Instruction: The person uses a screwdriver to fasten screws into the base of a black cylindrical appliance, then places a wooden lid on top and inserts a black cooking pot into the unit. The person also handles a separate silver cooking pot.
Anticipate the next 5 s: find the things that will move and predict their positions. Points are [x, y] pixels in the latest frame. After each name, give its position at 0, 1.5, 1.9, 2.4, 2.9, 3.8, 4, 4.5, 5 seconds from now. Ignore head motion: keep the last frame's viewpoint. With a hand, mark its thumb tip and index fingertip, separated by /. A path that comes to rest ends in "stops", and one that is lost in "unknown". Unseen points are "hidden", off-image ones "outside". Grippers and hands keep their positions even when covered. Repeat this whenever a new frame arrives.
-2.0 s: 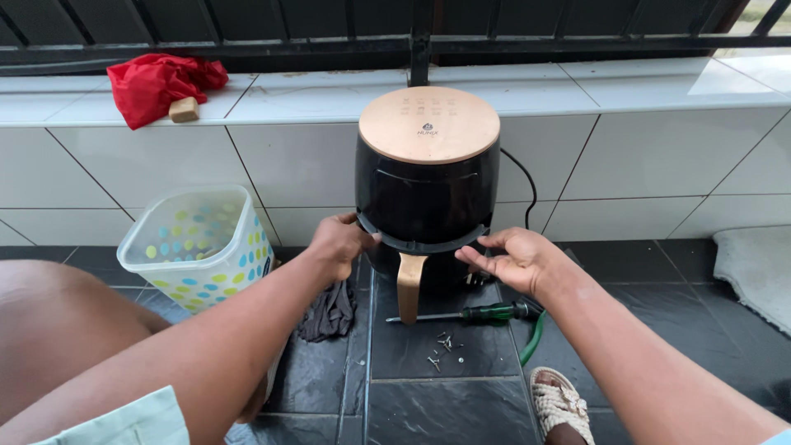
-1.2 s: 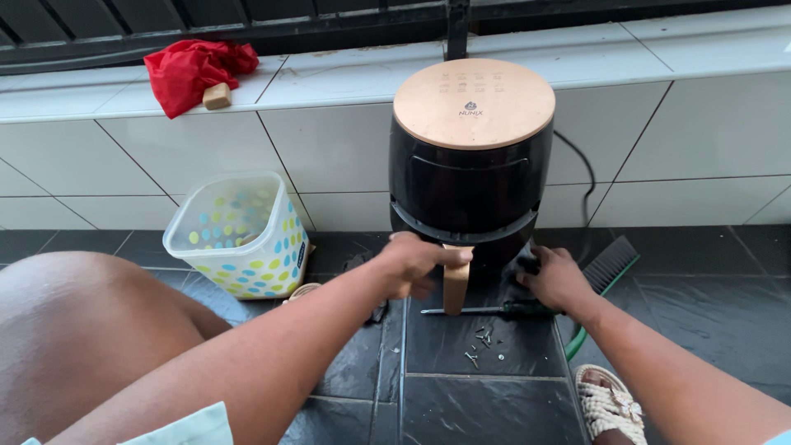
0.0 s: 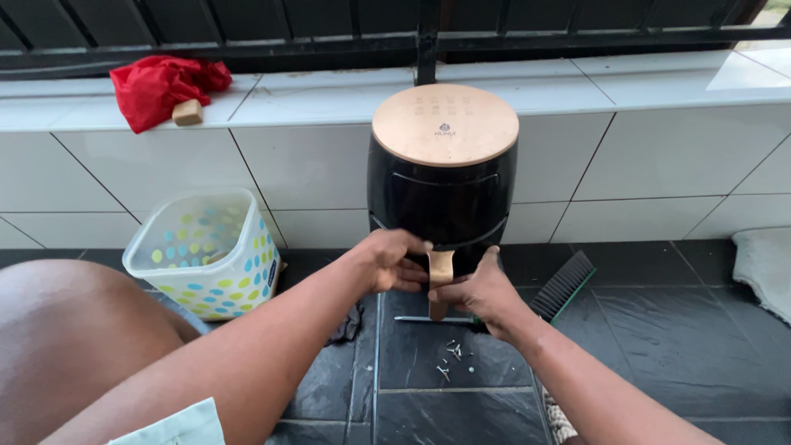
black air fryer with wood-colored top and handle: [441, 192] [441, 192] [440, 196] [460, 182] [398, 115] [499, 38] [529, 42] [623, 67] outside
left hand: [430, 246]/[424, 253] [378, 209]/[355, 210] [355, 201]/[381, 215] [366, 167]/[404, 195] [333, 137]/[366, 134] [356, 30]/[376, 88] [380, 34]/[408, 67] [459, 73]/[478, 77] [620, 182]/[623, 175]
right hand: [434, 296]/[488, 248] [543, 181]/[518, 201] [519, 181]/[484, 204] [551, 172]/[511, 200] [498, 107]/[518, 109] [622, 82]/[592, 80] [648, 96]/[622, 95] [741, 129]/[705, 112] outside

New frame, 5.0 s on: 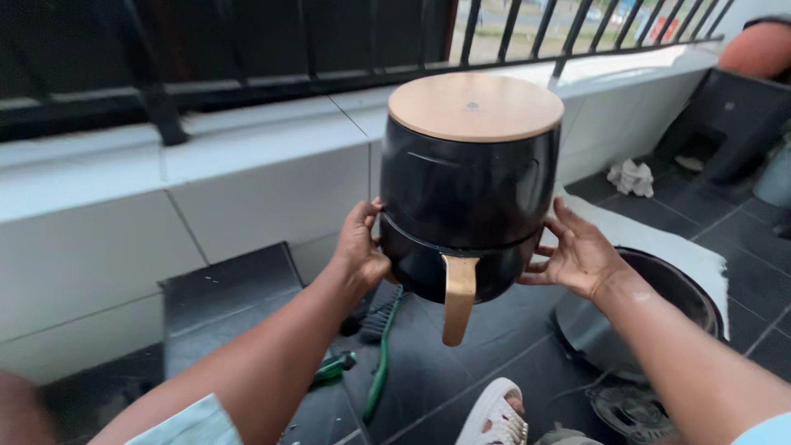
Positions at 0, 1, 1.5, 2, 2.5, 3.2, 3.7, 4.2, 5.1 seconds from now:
black air fryer with wood-colored top and handle: [467, 192] [462, 278] [458, 281] [457, 272] stops
silver pressure cooker pot with black rim: [637, 315] [637, 315] [637, 315] [637, 315] [637, 315] [646, 311] [632, 309] [636, 170] [316, 78]
left hand: [377, 209]/[383, 199] [400, 266]/[412, 272] [396, 262]/[408, 267] [421, 210]/[394, 214] [471, 203]/[441, 197] [549, 274]/[538, 257] [540, 283]/[528, 271] [528, 186]/[495, 189] [46, 50]/[189, 124]
right hand: [564, 201]/[531, 213] [528, 292]/[506, 305] [518, 296]/[505, 304] [535, 248]/[526, 264] [572, 240]/[562, 259] [634, 328]/[613, 353] [618, 328]/[597, 352] [622, 207]/[595, 219] [359, 170]/[379, 135]

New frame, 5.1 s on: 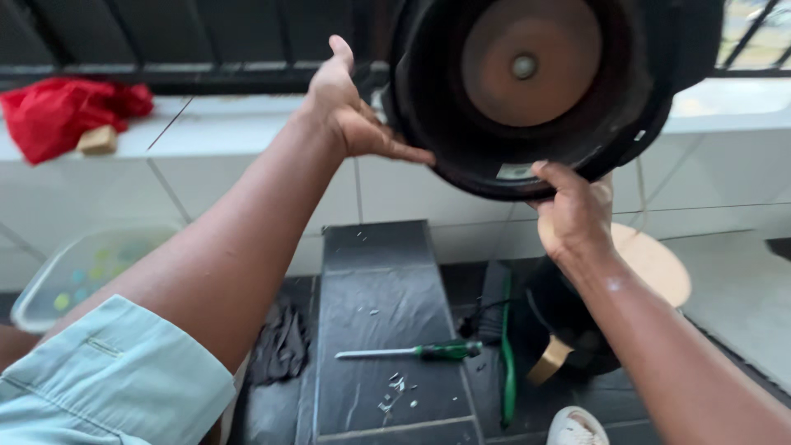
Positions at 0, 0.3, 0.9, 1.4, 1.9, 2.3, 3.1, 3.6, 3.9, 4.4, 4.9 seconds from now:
silver pressure cooker pot with black rim: [544, 74] [412, 148] [415, 185] [424, 193] [406, 223] stops
left hand: [328, 32]/[396, 102] [312, 173]/[355, 185] [313, 217]/[354, 223] [325, 224]/[364, 247] [322, 237]/[355, 266] [313, 271]/[335, 283] [382, 320]/[380, 316] [389, 386]/[389, 384] [392, 427]/[382, 392] [388, 387]/[394, 381] [392, 390]/[392, 376]
right hand: [541, 169]/[570, 138] [450, 236]/[465, 197] [446, 277]/[451, 261] [460, 285]/[466, 257] [453, 285]/[451, 274] [447, 283]/[445, 270] [459, 324]/[467, 320] [419, 417]/[417, 375] [411, 420]/[411, 370] [403, 391]/[398, 382] [407, 387]/[402, 377]

